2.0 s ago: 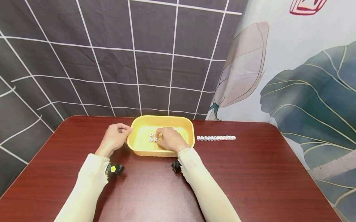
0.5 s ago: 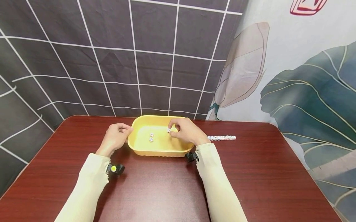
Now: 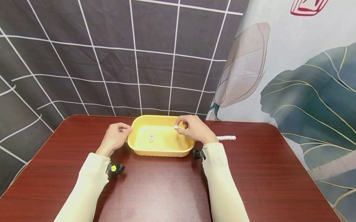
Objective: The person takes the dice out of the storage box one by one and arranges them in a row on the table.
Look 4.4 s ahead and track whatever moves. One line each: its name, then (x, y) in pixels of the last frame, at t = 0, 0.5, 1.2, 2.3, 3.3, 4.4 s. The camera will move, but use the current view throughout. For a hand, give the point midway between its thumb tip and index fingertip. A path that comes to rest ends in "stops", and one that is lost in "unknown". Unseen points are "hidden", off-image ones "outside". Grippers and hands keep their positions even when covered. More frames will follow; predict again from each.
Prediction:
small white die: (176, 127) (184, 124) (193, 123) (212, 121) (230, 125) (238, 136)
right hand: (179, 130) (188, 127) (196, 125) (216, 123) (234, 127) (241, 138)

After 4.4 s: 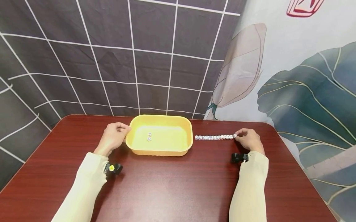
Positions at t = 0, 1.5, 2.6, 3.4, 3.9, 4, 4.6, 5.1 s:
right hand: (239, 138) (226, 127) (200, 121) (180, 124) (169, 126) (167, 127) (159, 132) (155, 136)

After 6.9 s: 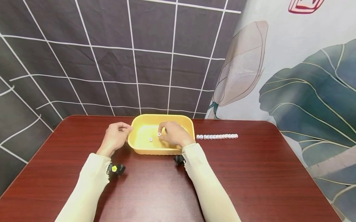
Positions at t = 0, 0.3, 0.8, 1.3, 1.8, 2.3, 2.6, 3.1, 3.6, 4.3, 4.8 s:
small white die: (159, 134) (163, 132) (170, 128) (178, 124) (188, 122) (198, 120) (204, 120) (208, 121) (219, 121) (229, 124) (237, 127)
right hand: (161, 137) (164, 135) (171, 130) (181, 127) (190, 124) (201, 122) (205, 122) (211, 123) (222, 123) (232, 125) (241, 128)

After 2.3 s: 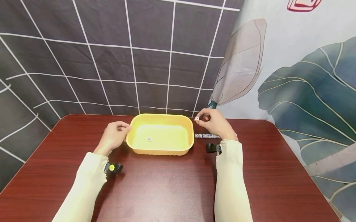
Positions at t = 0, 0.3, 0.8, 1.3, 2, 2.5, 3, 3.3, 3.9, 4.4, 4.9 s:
small white die: (197, 118) (202, 118) (207, 119) (218, 120) (228, 123) (236, 125) (240, 132) (239, 134) stops
right hand: (199, 121) (204, 121) (209, 122) (221, 122) (230, 124) (239, 127) (243, 134) (242, 136) (241, 135) (234, 128) (223, 121)

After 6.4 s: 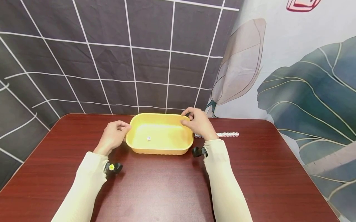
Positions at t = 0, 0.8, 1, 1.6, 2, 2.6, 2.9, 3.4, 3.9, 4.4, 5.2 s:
small white die: (149, 138) (149, 138) (149, 138) (149, 138) (149, 138) (150, 138) (149, 138) (151, 136) (155, 132) (160, 128) (171, 123)
right hand: (183, 119) (164, 129) (161, 131) (154, 134) (152, 138) (152, 140) (152, 139) (153, 138) (157, 134) (163, 131) (174, 126)

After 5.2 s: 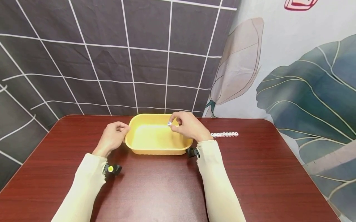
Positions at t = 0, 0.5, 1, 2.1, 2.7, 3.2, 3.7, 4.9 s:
small white die: (170, 123) (178, 121) (186, 118) (199, 117) (208, 116) (216, 117) (227, 118) (241, 133)
right hand: (173, 126) (182, 123) (189, 120) (202, 119) (212, 119) (220, 119) (231, 120) (245, 135)

